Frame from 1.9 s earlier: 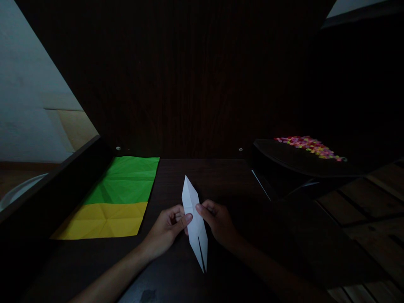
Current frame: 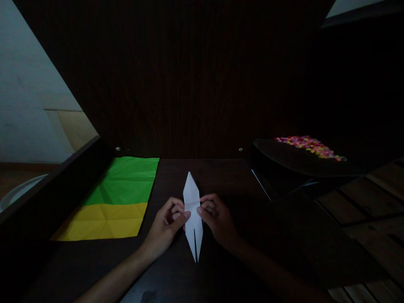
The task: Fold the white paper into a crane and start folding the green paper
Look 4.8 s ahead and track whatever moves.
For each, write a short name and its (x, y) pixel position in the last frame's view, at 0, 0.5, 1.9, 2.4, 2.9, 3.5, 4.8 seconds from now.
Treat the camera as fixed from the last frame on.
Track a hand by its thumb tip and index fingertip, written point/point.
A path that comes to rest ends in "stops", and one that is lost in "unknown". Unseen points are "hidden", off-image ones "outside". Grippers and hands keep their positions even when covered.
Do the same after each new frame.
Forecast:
left hand: (192, 213)/(184, 211) (192, 213)/(184, 212) (191, 213)/(183, 211) (191, 212)/(184, 212) (192, 213)/(191, 212) (189, 211)/(192, 208) (186, 214)/(190, 208)
right hand: (198, 208)/(201, 203) (198, 209)/(202, 207) (199, 210)/(202, 208) (200, 211)/(203, 210) (200, 211)/(202, 211) (199, 210)/(191, 214) (202, 205)/(194, 209)

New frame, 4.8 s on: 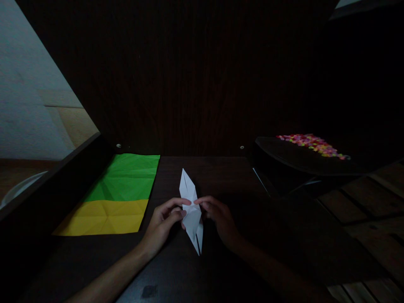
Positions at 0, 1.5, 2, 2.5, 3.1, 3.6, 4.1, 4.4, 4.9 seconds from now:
white folded paper crane: (191, 211) (193, 209) (193, 211) (192, 214) (190, 209) (186, 214) (179, 210) stops
left hand: (187, 211)/(190, 205) (195, 218)/(192, 204) (194, 213)/(192, 202) (193, 211)/(180, 204) (191, 209)/(181, 197) (192, 213)/(191, 217) (185, 207)/(184, 210) (186, 207)/(184, 211) (187, 207)/(187, 215)
right hand: (203, 203)/(195, 206) (198, 208)/(202, 204) (198, 209)/(203, 210) (197, 212)/(202, 211) (195, 212)/(200, 207) (194, 219)/(199, 210) (191, 219)/(191, 213) (193, 216)/(191, 219) (191, 216)/(189, 216)

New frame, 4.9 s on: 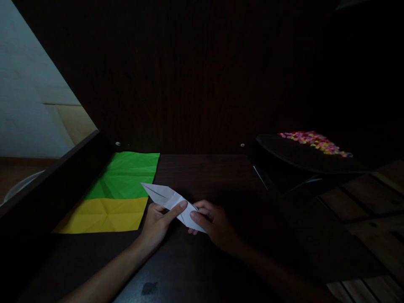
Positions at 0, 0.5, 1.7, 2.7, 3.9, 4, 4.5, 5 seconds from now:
white folded paper crane: (179, 206) (176, 205) (178, 205) (187, 204) (188, 230) (187, 228) (192, 222) (194, 211)
left hand: (186, 205)/(187, 213) (184, 203)/(186, 211) (186, 202)/(185, 213) (198, 214)/(195, 221) (188, 211)/(194, 204) (187, 210)/(193, 202) (189, 220)/(192, 208) (189, 217)/(193, 212)
right hand: (191, 214)/(189, 214) (190, 214)/(190, 217) (189, 221)/(187, 224) (197, 206)/(196, 225) (198, 218)/(189, 211) (197, 221)/(189, 214) (198, 226)/(193, 212) (198, 219)/(193, 211)

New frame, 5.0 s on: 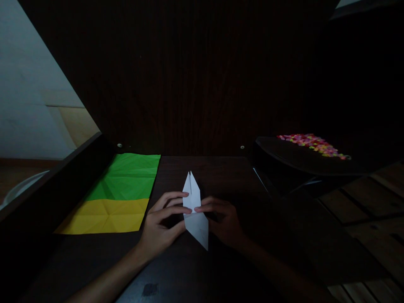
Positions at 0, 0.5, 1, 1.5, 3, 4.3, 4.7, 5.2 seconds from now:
white folded paper crane: (194, 212) (193, 199) (193, 201) (196, 198) (193, 206) (194, 202) (194, 205) (197, 208)
left hand: (190, 218)/(194, 213) (190, 212)/(193, 214) (191, 211)/(181, 188) (196, 214)/(195, 200) (194, 211)/(191, 217) (196, 212)/(194, 218) (197, 215)/(189, 230) (199, 217)/(189, 232)
right hand: (199, 220)/(194, 212) (197, 213)/(202, 217) (198, 212)/(204, 207) (199, 208)/(206, 203) (197, 215)/(204, 200) (198, 208)/(206, 201) (199, 211)/(208, 206) (198, 205)/(198, 212)

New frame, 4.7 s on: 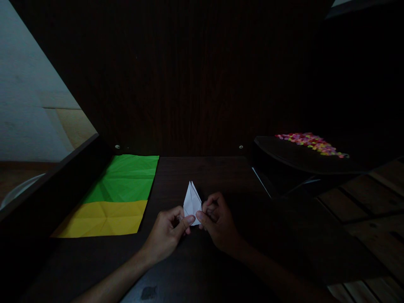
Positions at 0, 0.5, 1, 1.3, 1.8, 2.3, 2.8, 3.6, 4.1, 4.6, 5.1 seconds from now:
white folded paper crane: (193, 206) (195, 209) (193, 216) (192, 213) (189, 219) (196, 223) (187, 207) (198, 206) (198, 207) (198, 211) (201, 215)
left hand: (196, 216)/(188, 232) (197, 218)/(188, 234) (191, 211)/(183, 224) (190, 211)/(193, 201) (190, 210)/(193, 197) (192, 212)/(195, 203) (180, 198)/(179, 203) (188, 209)/(188, 205) (187, 212)/(192, 205) (192, 215)/(196, 210) (195, 218)/(200, 227)
right hand: (197, 212)/(206, 207) (196, 207)/(196, 213) (196, 208)/(198, 222) (197, 208)/(193, 193) (194, 211)/(186, 201) (197, 211)/(184, 209) (193, 212)/(193, 197) (208, 198)/(207, 191) (207, 203)/(206, 206) (209, 203)/(206, 207) (209, 201)/(208, 210)

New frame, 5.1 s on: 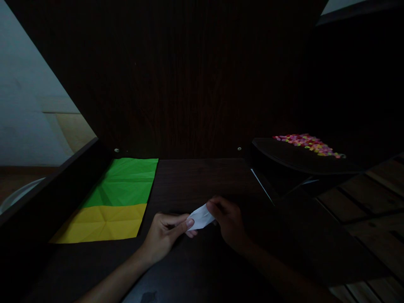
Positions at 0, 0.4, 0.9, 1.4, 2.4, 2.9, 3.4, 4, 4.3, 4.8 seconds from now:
white folded paper crane: (200, 217) (199, 218) (198, 222) (198, 222) (198, 220) (193, 222) (189, 217) (195, 227) (195, 226) (195, 232)
left hand: (195, 220)/(200, 230) (197, 223)/(201, 215) (197, 226)/(202, 219) (195, 227)/(204, 224) (191, 227)/(199, 225) (192, 226)/(199, 220) (187, 215)/(188, 216) (193, 218)/(191, 224) (194, 216)/(190, 223) (191, 215)/(181, 229)
right hand: (208, 203)/(207, 213) (207, 206)/(207, 213) (207, 212)/(205, 222) (205, 211)/(204, 220) (202, 218)/(198, 222) (198, 218)/(192, 214) (200, 212)/(200, 215) (199, 205)/(204, 216) (198, 206)/(207, 220) (199, 209)/(208, 223)

